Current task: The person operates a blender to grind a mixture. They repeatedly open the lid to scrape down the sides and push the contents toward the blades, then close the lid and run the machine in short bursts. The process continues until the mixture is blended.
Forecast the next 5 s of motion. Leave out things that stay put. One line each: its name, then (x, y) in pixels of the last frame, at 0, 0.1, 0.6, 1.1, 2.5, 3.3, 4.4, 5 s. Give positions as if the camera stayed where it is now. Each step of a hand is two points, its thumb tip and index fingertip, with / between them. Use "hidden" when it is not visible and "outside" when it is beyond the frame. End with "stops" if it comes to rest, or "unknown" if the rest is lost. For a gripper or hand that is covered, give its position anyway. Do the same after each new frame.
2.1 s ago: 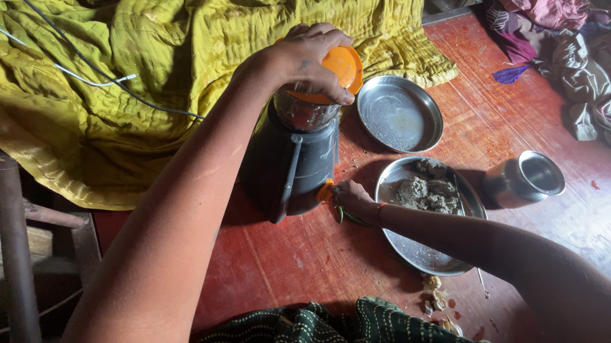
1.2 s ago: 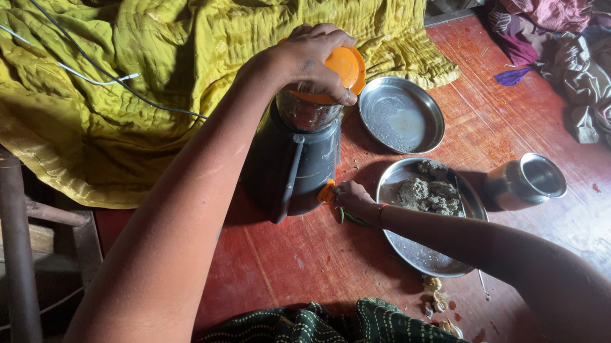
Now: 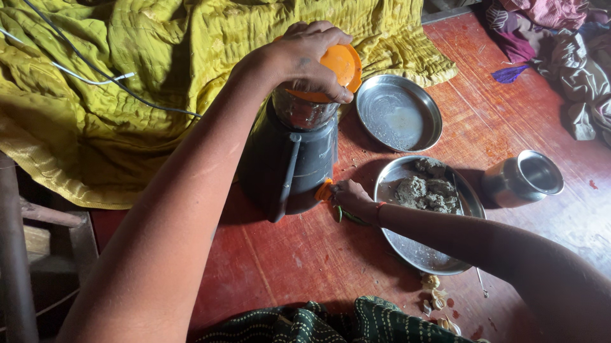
orange blender lid: (322, 71) (321, 70) (322, 70) (321, 70) (322, 71) (323, 66) (246, 12) (205, 36)
left hand: (339, 105)/(346, 35) (338, 105)/(345, 36) (338, 105)/(345, 35) (339, 104)/(345, 35) (338, 105)/(346, 35) (338, 101)/(341, 35) outside outside
right hand: (334, 194)/(334, 200) (334, 193)/(334, 200) (334, 190)/(334, 199) (335, 195)/(335, 200) (327, 196)/(327, 190) (343, 149)/(349, 148) (357, 101)/(356, 71) (356, 81)/(357, 64)

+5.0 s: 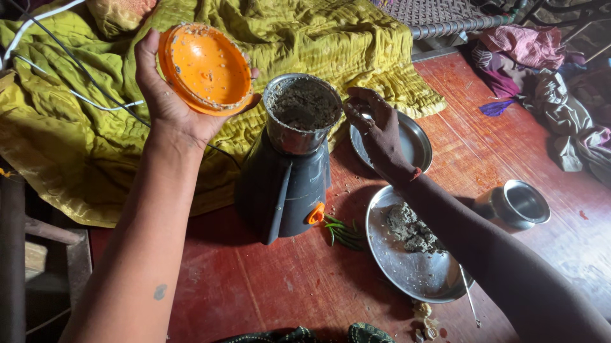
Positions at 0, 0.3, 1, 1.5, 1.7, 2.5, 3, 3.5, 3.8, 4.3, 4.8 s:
orange blender lid: (205, 69) (205, 69) (227, 49) (231, 55) (232, 55) (233, 57) (232, 56) (232, 56) (234, 57) (242, 57) (274, 51)
left hand: (145, 36)/(202, 28) (145, 31)/(202, 24) (165, 8)/outside (173, 15)/(221, 2) (176, 13)/(218, 7) (178, 13)/(224, 3) (179, 10)/(224, 3) (179, 11)/(228, 6) (183, 11)/(231, 5) (201, 9)/(233, 4) (283, 23)/(291, 16)
right hand: (346, 108)/(347, 93) (353, 95)/(351, 82) (317, 81)/(309, 83) (288, 99)/(279, 93) (276, 102)/(272, 99) (321, 99)/(308, 101) (283, 114)/(274, 113) (315, 123)/(307, 121) (329, 122)/(316, 117) (304, 106)/(296, 103) (308, 100)/(297, 93)

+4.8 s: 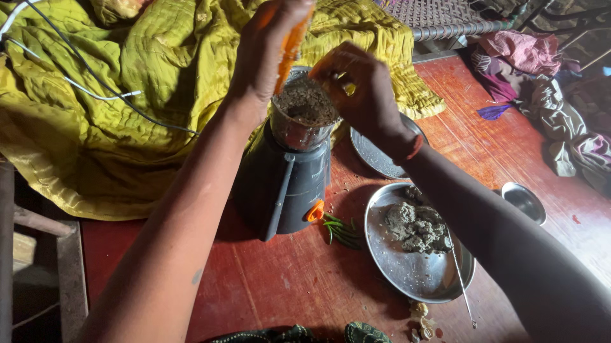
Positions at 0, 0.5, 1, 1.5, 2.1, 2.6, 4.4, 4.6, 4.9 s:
orange blender lid: (289, 43) (311, 57) (319, 82) (314, 87) (318, 86) (326, 85) hidden (325, 83) (326, 85)
left hand: (303, 13)/(307, 8) (344, 69)/(317, 40) (351, 106)/(328, 54) (355, 117)/(338, 68) (358, 115)/(335, 71) (358, 109)/(337, 72) unknown
right hand: (318, 95)/(308, 87) (344, 100)/(342, 90) (366, 107)/(363, 99) (372, 126)/(369, 123) (319, 219)/(336, 232) (324, 209)/(330, 215) (324, 199)/(323, 221) stops

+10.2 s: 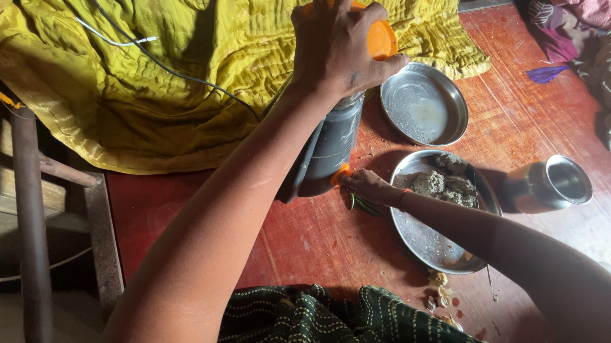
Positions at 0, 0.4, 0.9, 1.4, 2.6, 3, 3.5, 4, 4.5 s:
orange blender lid: (357, 36) (354, 35) (350, 35) (346, 34) (343, 34) stops
steel blender jar: (348, 99) (348, 99) (348, 99) (348, 99) (354, 92) (350, 92) (353, 90) (359, 90) (353, 84)
left hand: (400, 61)/(377, 13) (398, 60)/(376, 15) (392, 59)/(371, 16) (388, 64)/(361, 13) (374, 78)/outside (371, 76)/outside (373, 82)/outside (373, 97)/outside (377, 92)/(328, 8)
right hand: (340, 176)/(347, 196) (338, 179)/(344, 183) (341, 182)/(342, 182) (379, 103)/(386, 99) (380, 51)/(386, 12) (381, 45)/(385, 11) (383, 49)/(386, 12) (386, 48)/(394, 11) (395, 24)/(379, 13)

